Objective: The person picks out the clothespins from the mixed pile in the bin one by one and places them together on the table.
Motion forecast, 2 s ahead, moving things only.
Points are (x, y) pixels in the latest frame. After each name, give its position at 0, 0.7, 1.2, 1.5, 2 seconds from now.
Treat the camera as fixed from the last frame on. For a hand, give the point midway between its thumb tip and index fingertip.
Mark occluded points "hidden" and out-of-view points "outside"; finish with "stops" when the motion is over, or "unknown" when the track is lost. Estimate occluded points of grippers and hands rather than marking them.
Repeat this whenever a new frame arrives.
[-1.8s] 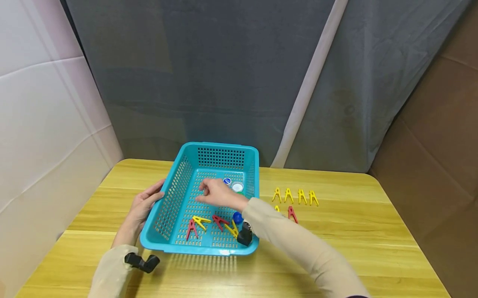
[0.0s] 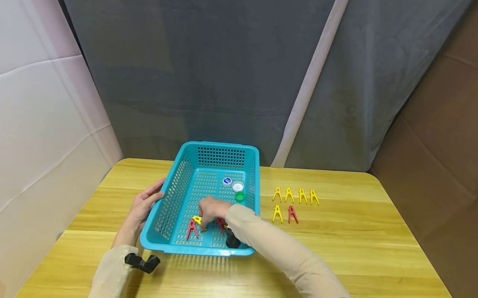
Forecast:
yellow clothespin: (199, 220) (198, 216) (197, 206) (197, 201) (204, 185)
right hand: (192, 223) (195, 219) (192, 209) (192, 205) (198, 190)

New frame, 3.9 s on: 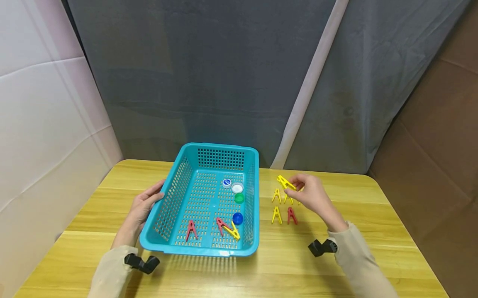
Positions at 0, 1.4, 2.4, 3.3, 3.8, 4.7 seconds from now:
yellow clothespin: (285, 183) (307, 213) (305, 214) hidden hidden (305, 216)
right hand: (276, 188) (297, 217) (294, 219) (275, 194) (248, 183) (205, 181)

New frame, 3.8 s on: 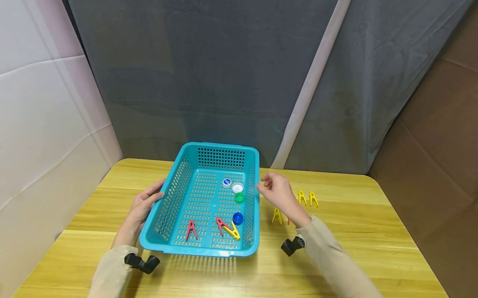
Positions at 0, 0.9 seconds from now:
right hand: (248, 183) (205, 181)

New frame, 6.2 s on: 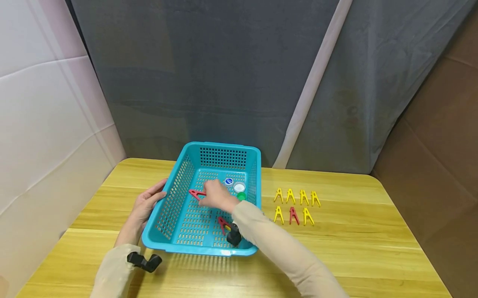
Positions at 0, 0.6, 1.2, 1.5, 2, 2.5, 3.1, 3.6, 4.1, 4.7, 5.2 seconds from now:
red clothespin: (196, 195) (211, 180) (239, 174) (254, 173) (277, 180) (295, 187) (315, 199) (322, 211) (323, 216) stops
right hand: (194, 199) (208, 187) (234, 182) (248, 182) (270, 188) (288, 196) (306, 207) (313, 218) (313, 224) (313, 225) (314, 215)

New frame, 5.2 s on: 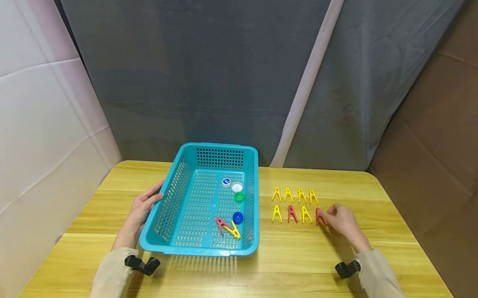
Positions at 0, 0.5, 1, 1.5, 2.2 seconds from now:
right hand: (312, 213) (289, 194) (259, 186) (234, 179) (211, 181)

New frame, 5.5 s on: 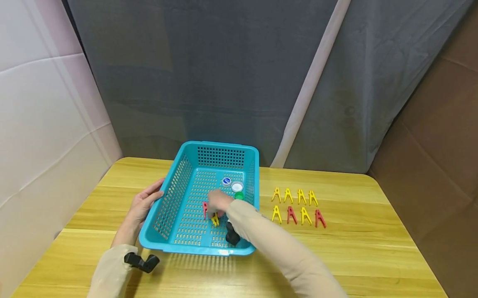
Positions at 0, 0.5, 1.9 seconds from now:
red clothespin: (205, 209) (202, 201) (198, 185)
yellow clothespin: (215, 220) (212, 212) (211, 210)
right hand: (203, 214) (197, 205) (193, 191)

